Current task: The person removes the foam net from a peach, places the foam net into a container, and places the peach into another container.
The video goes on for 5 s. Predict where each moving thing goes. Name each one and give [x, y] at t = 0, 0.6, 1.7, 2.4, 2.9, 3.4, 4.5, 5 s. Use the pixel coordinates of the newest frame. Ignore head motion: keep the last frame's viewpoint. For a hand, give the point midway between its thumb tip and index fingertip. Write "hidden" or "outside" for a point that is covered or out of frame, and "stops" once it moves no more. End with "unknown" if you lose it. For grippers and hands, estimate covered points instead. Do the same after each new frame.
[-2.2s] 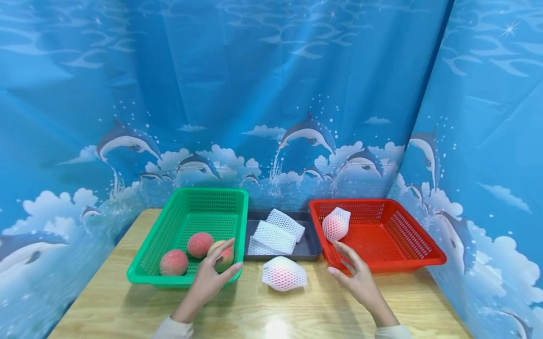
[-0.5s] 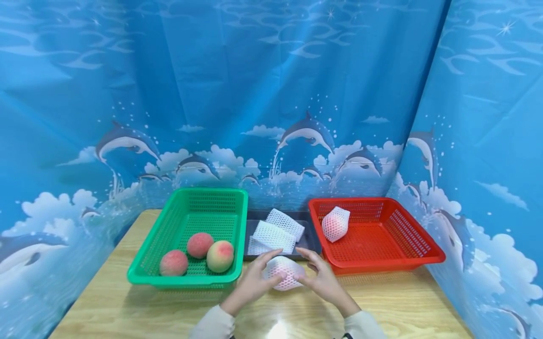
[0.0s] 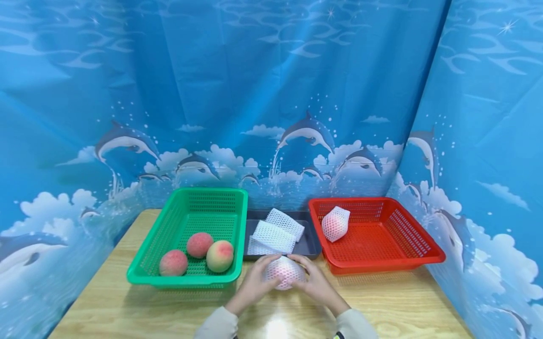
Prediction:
pink peach: [283, 273] [281, 270] [283, 271] [287, 267] [291, 259] [293, 255] [285, 258] [284, 260]
white foam net: [284, 271] [283, 269] [284, 269] [288, 265] [292, 258] [295, 254] [289, 257] [288, 259]
left hand: [280, 267] [278, 265] [279, 267] [282, 265] [282, 257] [269, 252] [265, 257] [268, 259]
right hand: [287, 269] [281, 267] [283, 270] [287, 264] [291, 257] [295, 252] [290, 254] [288, 256]

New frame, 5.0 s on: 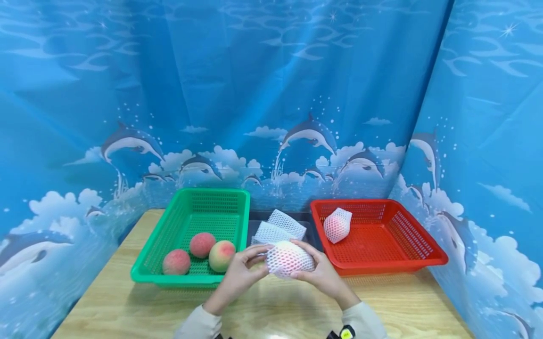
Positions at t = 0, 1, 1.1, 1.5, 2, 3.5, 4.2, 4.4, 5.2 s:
pink peach: [286, 260] [280, 260] [279, 260] [276, 261] [274, 261] [254, 252] [225, 252] [216, 254] [199, 262]
white foam net: [289, 259] [289, 260] [288, 260] [287, 261] [287, 261] [291, 249] [283, 234] [280, 235] [280, 241]
left hand: [270, 259] [275, 259] [274, 259] [272, 262] [270, 262] [254, 250] [224, 248] [215, 249] [202, 258]
right hand: [290, 256] [292, 257] [292, 257] [291, 259] [292, 258] [301, 243] [294, 232] [290, 234] [288, 240]

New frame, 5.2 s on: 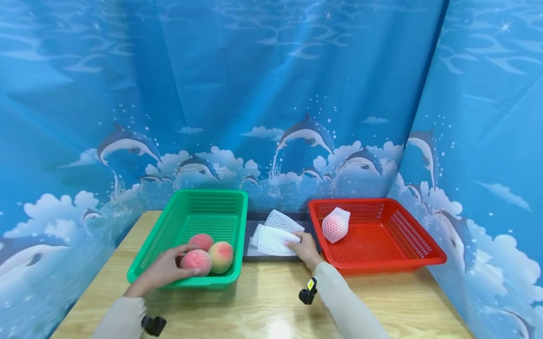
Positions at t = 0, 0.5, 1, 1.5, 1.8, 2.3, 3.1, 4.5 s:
left hand: [199, 259] [198, 263] [197, 264] [194, 263] [195, 264] [196, 265] [195, 260] [229, 252]
right hand: [286, 240] [286, 241] [285, 243] [285, 244] [285, 243] [285, 243] [285, 235] [346, 208]

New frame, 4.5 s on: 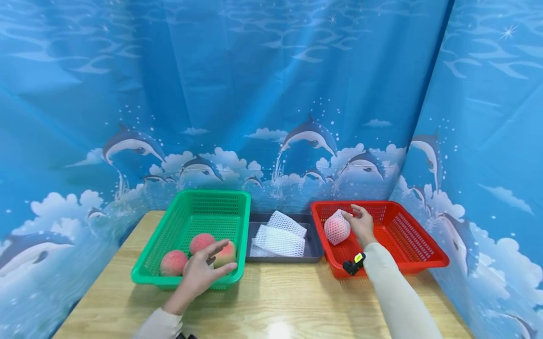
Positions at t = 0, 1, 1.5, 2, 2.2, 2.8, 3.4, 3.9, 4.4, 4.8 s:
peach wrapped in white foam net: [338, 227] [336, 227] [334, 227] [336, 230] [335, 231] [336, 230] [341, 221] [343, 219] [336, 228] [318, 244]
right hand: [349, 210] [345, 227] [340, 229] [335, 232] [337, 232] [336, 231] [344, 222] [344, 219] [337, 228] [318, 244]

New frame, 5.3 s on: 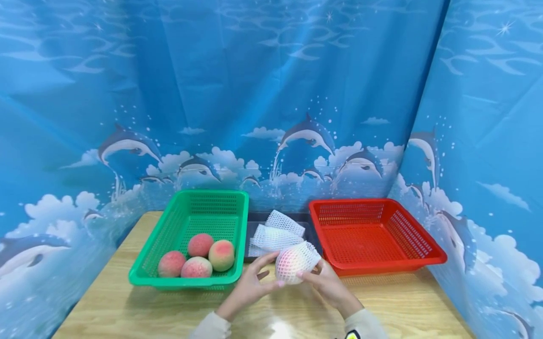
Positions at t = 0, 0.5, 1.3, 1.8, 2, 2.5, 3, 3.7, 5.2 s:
peach wrapped in white foam net: [296, 263] [283, 273] [283, 276] [283, 275] [283, 276] [283, 276] [283, 274] stops
left hand: [281, 267] [276, 272] [276, 274] [277, 273] [276, 273] [277, 274] [276, 272] [278, 270] [240, 251]
right hand: [299, 263] [287, 274] [292, 274] [295, 272] [295, 272] [295, 272] [295, 269] [298, 264] [336, 250]

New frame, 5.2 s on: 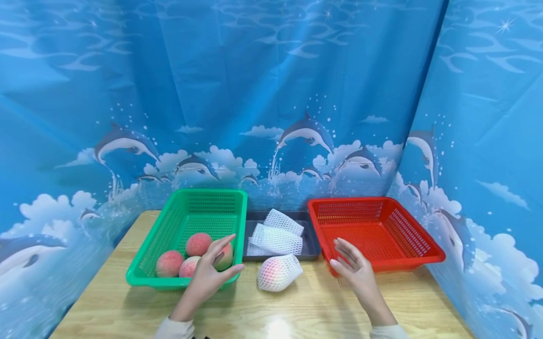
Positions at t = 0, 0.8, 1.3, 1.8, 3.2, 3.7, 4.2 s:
left hand: [239, 250] [235, 249] [250, 245] [270, 253] [275, 271] stops
right hand: [335, 249] [335, 249] [322, 247] [304, 250] [278, 269] [277, 269] [281, 266]

